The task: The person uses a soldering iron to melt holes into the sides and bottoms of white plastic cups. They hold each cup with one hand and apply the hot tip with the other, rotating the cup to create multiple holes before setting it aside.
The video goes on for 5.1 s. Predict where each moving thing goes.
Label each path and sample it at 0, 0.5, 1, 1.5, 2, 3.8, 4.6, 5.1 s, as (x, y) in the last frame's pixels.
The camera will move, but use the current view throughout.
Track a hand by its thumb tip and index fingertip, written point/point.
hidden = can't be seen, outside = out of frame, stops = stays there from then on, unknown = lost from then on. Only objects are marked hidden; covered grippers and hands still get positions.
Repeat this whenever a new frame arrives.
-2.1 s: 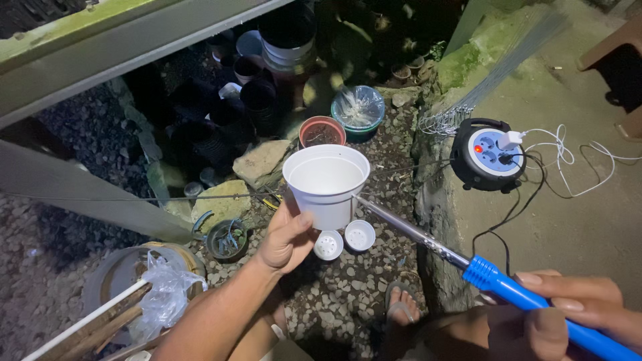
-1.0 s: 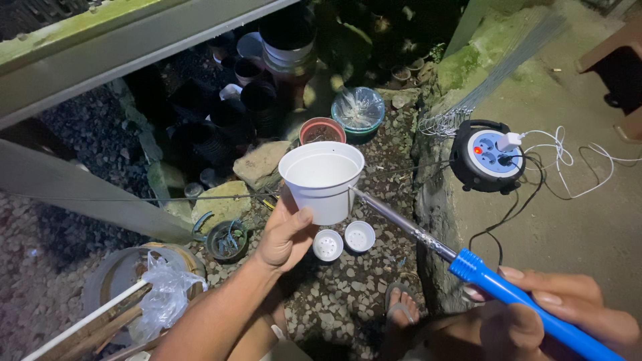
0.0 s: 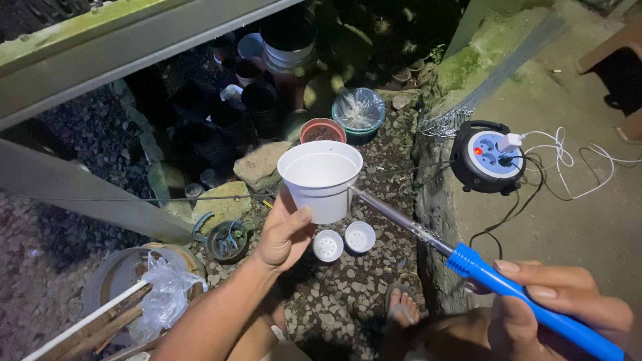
blue soldering iron: (476, 268) (474, 264) (497, 253) (590, 201) (530, 185) hidden (480, 166) (504, 183)
white plastic cup: (320, 182) (319, 179) (314, 176) (308, 179) (298, 172) outside outside (166, 357)
left hand: (309, 211)/(308, 166) (307, 212)/(304, 166) (299, 205)/(302, 165) (278, 199)/(315, 167) (286, 193)/(302, 164) (188, 354)/(151, 358) (220, 216)/(222, 217) (337, 239)/(333, 236)
right hand: (508, 284)/(546, 280) (512, 290)/(547, 282) (558, 281)/(557, 282) (635, 239)/(602, 237) (571, 194)/(576, 206) unknown

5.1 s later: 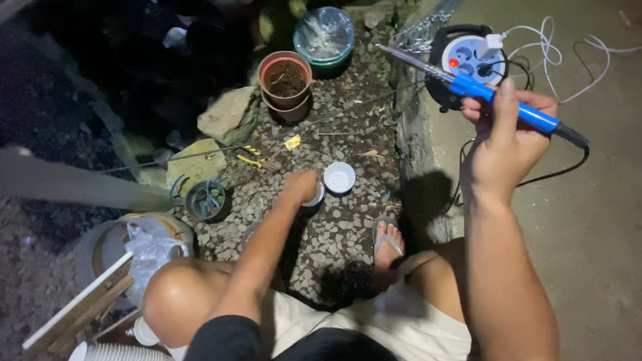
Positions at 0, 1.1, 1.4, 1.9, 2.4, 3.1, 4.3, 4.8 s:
blue soldering iron: (475, 90) (455, 77) (435, 63) (399, 77) (390, 77) (527, 112) (488, 210) (490, 208)
white plastic cup: (312, 193) (298, 184) (296, 169) (365, 169) (315, 192) (215, 142) (238, 158) (239, 160)
left hand: (314, 183)/(310, 180) (288, 178)/(280, 177) (286, 170)/(284, 166) (356, 198)/(350, 163) (331, 222)/(299, 165) (222, 179)/(216, 122) (238, 200)/(228, 128) (239, 202)/(229, 129)
right hand: (513, 87)/(519, 95) (487, 73)/(492, 79) (463, 63)/(465, 65) (409, 74)/(419, 78) (400, 75)/(414, 77) (520, 131)/(520, 122) (534, 215)/(519, 204) (540, 215)/(525, 203)

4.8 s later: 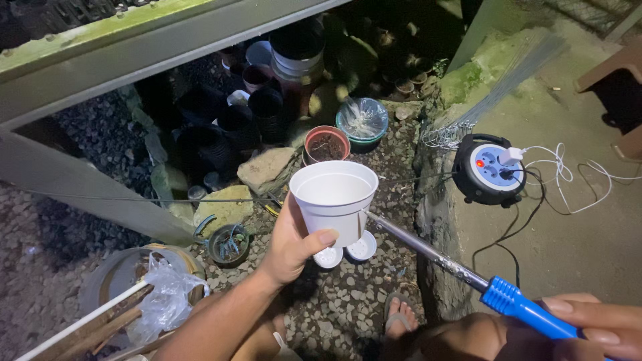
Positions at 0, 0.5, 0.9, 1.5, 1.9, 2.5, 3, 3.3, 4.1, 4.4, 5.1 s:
blue soldering iron: (511, 304) (511, 302) (511, 302) (503, 304) (501, 303) (503, 298) (509, 284) (588, 236) (522, 282) (498, 300) (490, 295)
white plastic cup: (334, 203) (334, 204) (335, 204) (334, 202) (332, 201) (332, 200) (329, 198) (315, 192) (317, 189) (320, 191) (323, 195)
left hand: (331, 235)/(324, 178) (331, 238)/(325, 178) (333, 238)/(325, 178) (333, 236)/(323, 176) (334, 236)/(322, 176) (335, 238)/(319, 176) (331, 235)/(314, 175) (310, 218)/(310, 172) (321, 224)/(306, 173) (323, 228)/(311, 179) (325, 232)/(312, 181)
right hand: (561, 321)/(545, 306) (558, 316)/(540, 300) (560, 317)/(539, 301) (568, 326)/(546, 305) (563, 309)/(542, 297) (562, 315)/(526, 316) (565, 292)/(569, 271) (611, 267)/(605, 250) (576, 284)/(570, 282) (550, 306)/(559, 303) (528, 315)/(552, 312)

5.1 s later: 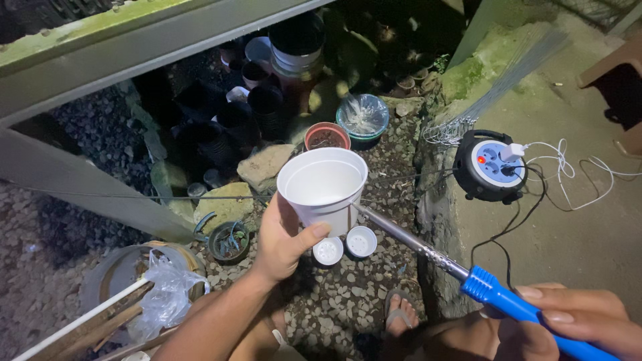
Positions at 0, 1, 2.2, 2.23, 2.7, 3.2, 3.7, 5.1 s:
blue soldering iron: (492, 292) (492, 261) (553, 176) (553, 177) (555, 179) outside (504, 168) (301, 53)
white plastic cup: (323, 191) (319, 185) (311, 188) (312, 188) (300, 177) (164, 167) (232, 166) (236, 158)
left hand: (325, 228)/(312, 176) (328, 226)/(305, 169) (306, 201)/(314, 176) (305, 199)/(315, 176) (310, 200)/(301, 169) (191, 171)/(165, 163) (253, 190)/(224, 163) (256, 184)/(205, 150)
right hand: (530, 311)/(555, 308) (549, 281)/(547, 287) (581, 187)/(595, 197) (581, 187)/(595, 197) (585, 186)/(594, 198) outside (511, 176)/(533, 184) (298, 60)/(302, 45)

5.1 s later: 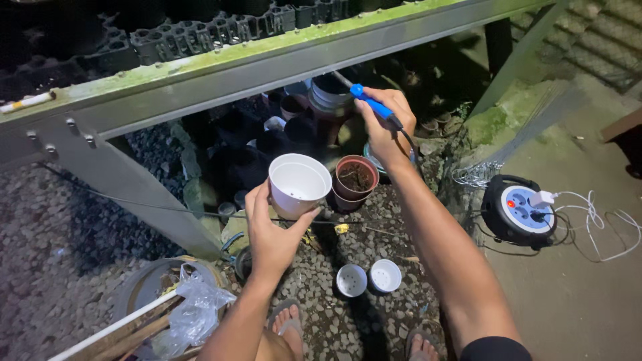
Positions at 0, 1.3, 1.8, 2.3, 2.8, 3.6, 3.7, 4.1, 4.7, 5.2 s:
blue soldering iron: (365, 97) (383, 94) (382, 75) (386, 98) (519, 171) (508, 282) (496, 285) (558, 323) (516, 331) (519, 327)
white plastic cup: (299, 186) (308, 184) (310, 184) (316, 186) (339, 197) (380, 248) (383, 249) (372, 225) stops
left hand: (313, 211)/(273, 177) (324, 212)/(282, 177) (324, 211)/(284, 176) (330, 214)/(290, 177) (348, 226)/(325, 188) (347, 268)/(374, 221) (350, 269)/(377, 222) (351, 243)/(363, 209) (361, 246)/(367, 206) (362, 249)/(367, 206)
right hand: (361, 103)/(367, 91) (382, 97)/(388, 88) (394, 80)/(394, 76) (389, 99)/(395, 93) (548, 179)/(558, 181) (551, 303)/(569, 296) (540, 306)/(559, 298) (589, 322)/(599, 316) (565, 351)/(555, 340) (572, 335)/(564, 328)

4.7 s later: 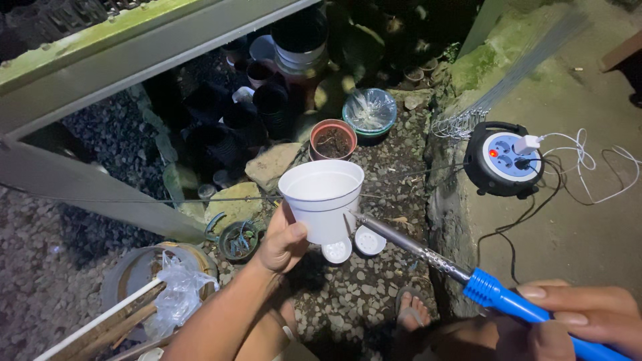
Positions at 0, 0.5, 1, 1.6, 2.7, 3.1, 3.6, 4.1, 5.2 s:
blue soldering iron: (493, 294) (492, 291) (491, 288) (487, 283) (478, 278) (469, 274) (471, 262) (482, 244) (541, 175)
white plastic cup: (322, 201) (324, 202) (322, 199) (321, 195) (319, 193) (315, 191) (315, 189) (315, 189) (316, 195)
left hand: (303, 229)/(320, 181) (303, 231)/(320, 181) (306, 230)/(317, 181) (310, 229)/(311, 177) (312, 226)/(309, 173) (305, 221)/(306, 167) (305, 219)/(304, 167) (303, 218)/(302, 168) (312, 220)/(320, 186)
right hand: (540, 310)/(532, 299) (545, 295)/(538, 288) (546, 305)/(547, 315) (542, 300)/(553, 307) (513, 289)/(552, 296) (495, 292)/(533, 290) (507, 283)/(538, 276) (536, 250)/(542, 261) (580, 183)/(582, 195)

